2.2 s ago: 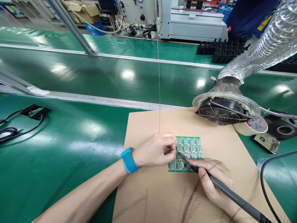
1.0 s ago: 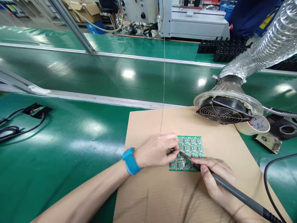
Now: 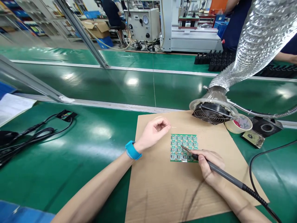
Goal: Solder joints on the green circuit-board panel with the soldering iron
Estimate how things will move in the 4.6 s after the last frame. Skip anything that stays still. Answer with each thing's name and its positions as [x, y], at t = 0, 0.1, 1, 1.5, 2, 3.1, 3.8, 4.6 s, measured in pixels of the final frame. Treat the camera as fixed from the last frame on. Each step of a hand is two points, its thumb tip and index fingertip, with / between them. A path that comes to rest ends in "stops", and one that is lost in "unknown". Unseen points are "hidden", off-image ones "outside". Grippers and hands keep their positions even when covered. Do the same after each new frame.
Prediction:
soldering iron: [217, 170] [218, 167] [213, 177] [208, 174] [208, 175] [208, 177] [209, 176] [208, 174]
thin solder wire: [155, 93] [151, 93] [157, 99] [159, 101] [161, 101] stops
left hand: [170, 126]/[168, 130] [170, 128]/[169, 132] [175, 148]/[175, 151] [176, 147]/[176, 150] [175, 148]/[176, 151] [177, 149]/[177, 152] [172, 152]/[172, 154] [172, 151]/[173, 154]
right hand: [199, 154]/[191, 153] [201, 152]/[193, 151] [200, 160]/[193, 157] [197, 160]/[189, 157] [197, 162]/[189, 159] stops

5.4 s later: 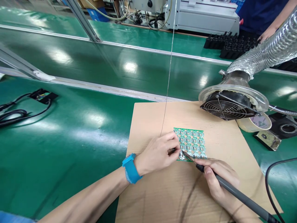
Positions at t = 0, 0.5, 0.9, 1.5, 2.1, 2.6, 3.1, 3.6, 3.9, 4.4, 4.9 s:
soldering iron: [226, 185] [226, 184] [225, 186] [224, 185] [233, 195] [226, 202] [221, 200] [221, 200] [222, 201] [222, 203] [223, 207]
thin solder wire: [168, 87] [164, 87] [165, 88] [169, 87] [157, 85] [164, 86] [165, 88] stops
left hand: [177, 150]/[177, 153] [176, 148]/[179, 153] [173, 148]/[174, 151] [175, 149]/[175, 152] [178, 146]/[176, 148] [180, 151]/[179, 157] [180, 151]/[179, 157] [181, 153]/[179, 159] [182, 155]/[182, 159] [183, 157]/[182, 161] [177, 155]/[177, 159]
right hand: [207, 165]/[196, 163] [209, 167]/[200, 165] [206, 169]/[197, 165] [205, 166]/[195, 163] [217, 178]/[207, 174] [214, 183]/[202, 177] [207, 179]/[197, 173] [208, 182]/[198, 176] [209, 182]/[198, 176] [209, 183]/[198, 177] [216, 192]/[202, 185]

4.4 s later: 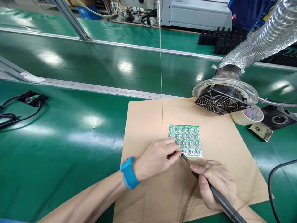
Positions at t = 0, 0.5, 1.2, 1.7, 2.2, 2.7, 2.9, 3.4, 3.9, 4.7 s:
left hand: [178, 152]/[178, 156] [173, 151]/[172, 154] [174, 150]/[174, 153] [173, 151]/[174, 154] [172, 153]/[173, 156] [172, 154]/[173, 156] [172, 153]/[173, 156] [172, 153]/[172, 156] [172, 153]/[173, 156] [175, 154]/[174, 158]
right hand: [202, 175]/[192, 170] [209, 183]/[196, 177] [204, 176]/[193, 170] [208, 179]/[196, 173] [202, 180]/[191, 174] stops

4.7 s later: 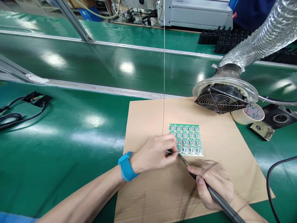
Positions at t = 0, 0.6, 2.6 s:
soldering iron: [212, 192] [213, 192] [287, 170]
thin solder wire: [164, 85] [150, 83] [156, 34]
left hand: [175, 152]/[174, 156] [174, 142]/[171, 145] [173, 135]/[171, 138]
right hand: [200, 176]/[189, 171] [201, 177]/[190, 172] [267, 148]/[252, 142]

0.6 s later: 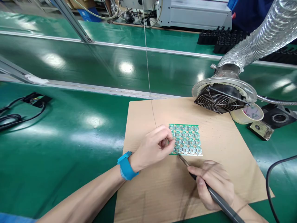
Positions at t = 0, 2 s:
soldering iron: [212, 192] [285, 169]
thin solder wire: [149, 84] [154, 34]
left hand: [173, 142]/[170, 145] [173, 135]/[170, 138]
right hand: [200, 177]/[190, 171] [266, 148]/[251, 141]

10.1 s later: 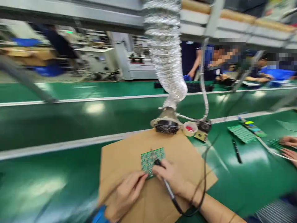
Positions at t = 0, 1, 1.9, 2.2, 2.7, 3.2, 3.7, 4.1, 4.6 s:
soldering iron: [165, 181] [168, 156] [157, 163] stops
right hand: [154, 171]/[153, 171] [158, 150]/[154, 146] [149, 157]/[144, 156] [148, 157]/[142, 157] stops

